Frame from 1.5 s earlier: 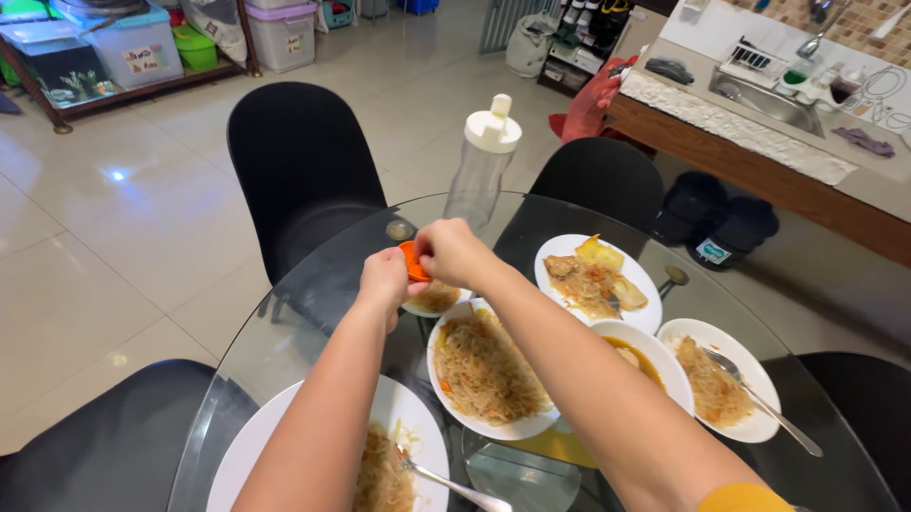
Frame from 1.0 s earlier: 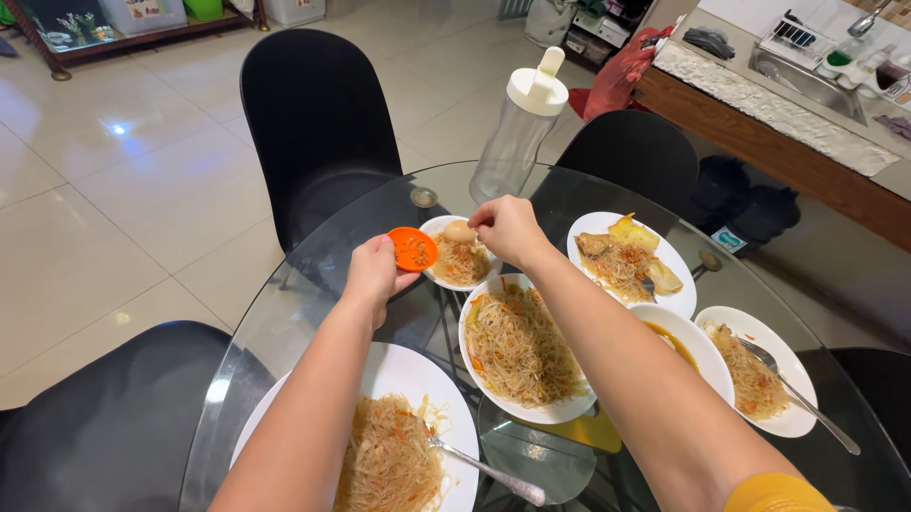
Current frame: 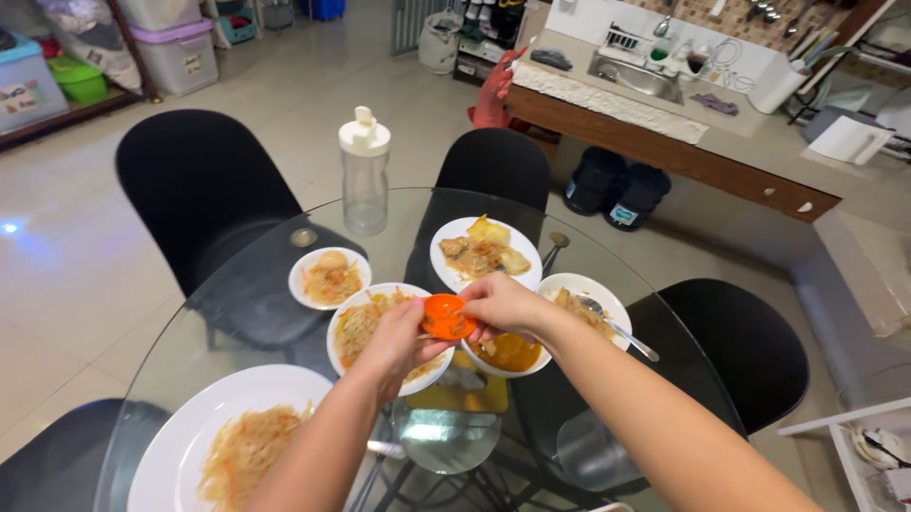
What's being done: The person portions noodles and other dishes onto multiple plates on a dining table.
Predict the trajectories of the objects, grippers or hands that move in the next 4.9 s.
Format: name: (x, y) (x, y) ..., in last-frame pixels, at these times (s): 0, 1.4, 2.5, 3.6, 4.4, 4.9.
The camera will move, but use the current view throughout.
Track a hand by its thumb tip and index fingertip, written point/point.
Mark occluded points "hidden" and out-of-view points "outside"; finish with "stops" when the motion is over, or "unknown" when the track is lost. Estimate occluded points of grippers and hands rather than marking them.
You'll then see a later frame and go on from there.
small orange dish: (447, 317) (525, 237) (516, 235) (531, 311) (548, 322) (534, 360)
white serving bowl of noodles: (384, 338) (384, 338) (384, 338) (394, 347) (420, 335) (420, 335)
left hand: (416, 300)/(441, 306) (442, 305)/(454, 299) (453, 304)/(457, 296) (342, 362)/(340, 347) (392, 322)/(369, 301) (519, 346)/(526, 329)
right hand: (463, 306)/(453, 310) (529, 228)/(525, 225) (522, 238)/(523, 222) (520, 291)/(516, 305) (545, 293)/(532, 307) (655, 327)/(635, 302)

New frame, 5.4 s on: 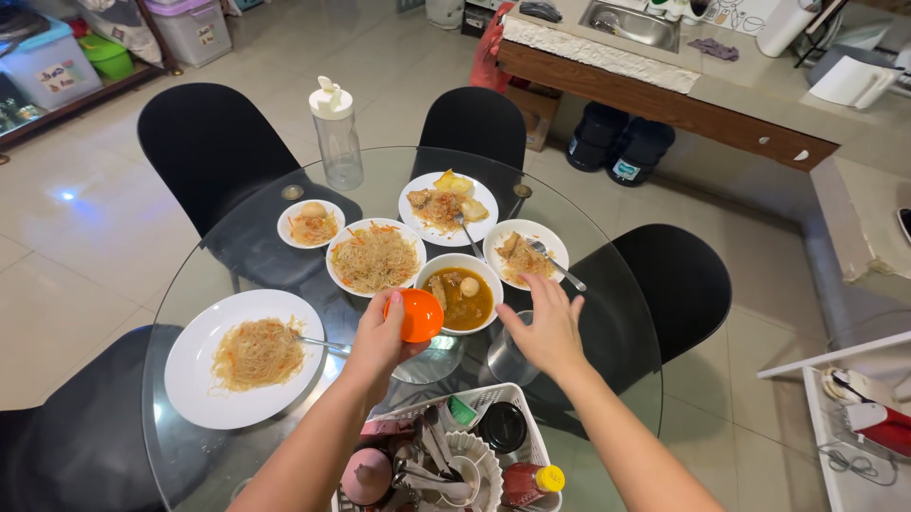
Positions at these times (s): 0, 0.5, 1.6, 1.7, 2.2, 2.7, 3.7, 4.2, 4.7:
small orange dish: (414, 316) (409, 331) (524, 382) (519, 380) (552, 301) (553, 298) (537, 223) (511, 236) (592, 348)
white basket of utensils and condiments: (444, 462) (444, 462) (438, 460) (436, 458) (457, 430) stops
left hand: (397, 295)/(411, 292) (379, 306)/(408, 313) (277, 416)/(319, 415) (278, 405)/(318, 405) (409, 274)/(424, 279) (488, 240)/(496, 258) (467, 203)/(487, 209) (468, 207)/(505, 222) (459, 275)/(484, 282)
right hand: (496, 314)/(525, 273) (496, 340)/(521, 294) (530, 373)/(515, 369) (527, 370)/(512, 366) (565, 287)/(556, 287) (565, 297)/(560, 291) (550, 224)/(539, 212) (531, 222)/(522, 221) (607, 343)/(606, 344)

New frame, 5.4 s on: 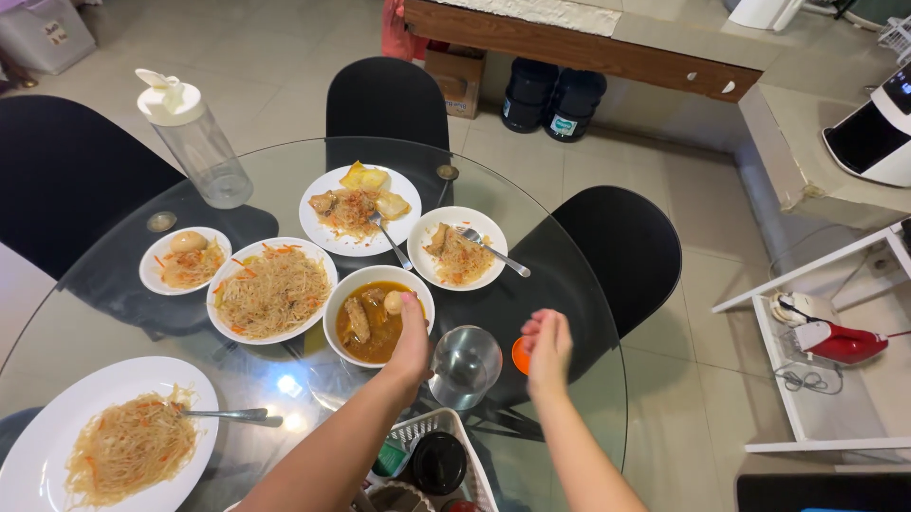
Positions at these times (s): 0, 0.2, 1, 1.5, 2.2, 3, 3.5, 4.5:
clear plastic cup-shaped cover: (464, 366) (463, 367) (377, 439) outside outside outside outside outside
left hand: (406, 295)/(408, 298) (414, 292)/(414, 294) (15, 492)/(221, 297) outside/(147, 464) outside/(130, 491) outside/(196, 499) outside outside/(288, 499)
right hand: (554, 313)/(540, 318) (539, 310)/(511, 316) (550, 271)/(500, 288) (528, 364)/(478, 383) (369, 340)/(354, 370) (384, 393)/(375, 412) (421, 468)/(408, 477) (471, 478)/(451, 482)

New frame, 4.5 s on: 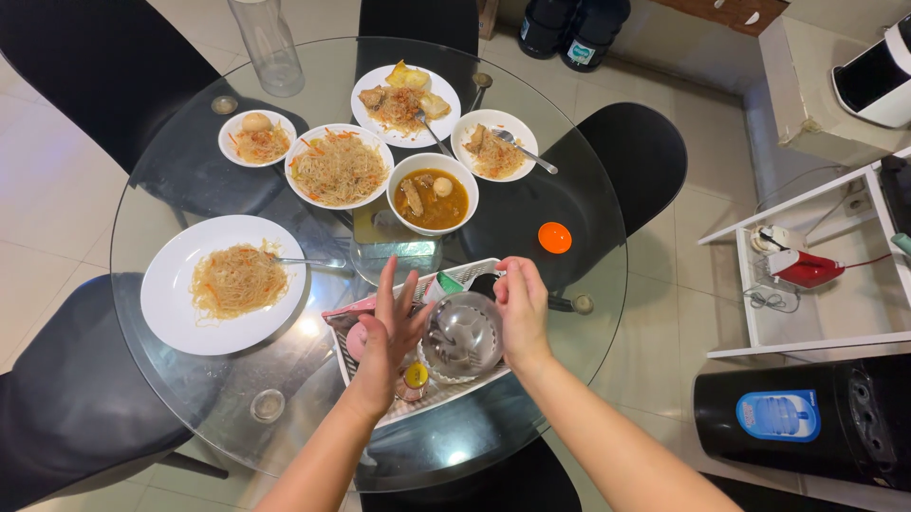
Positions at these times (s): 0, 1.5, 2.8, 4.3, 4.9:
left hand: (358, 319)/(391, 263) (360, 281)/(377, 246) (360, 267)/(389, 243) (381, 250)/(414, 232) (403, 258)/(428, 245)
right hand: (515, 263)/(499, 269) (511, 258)/(487, 264) (500, 257)/(477, 263) stops

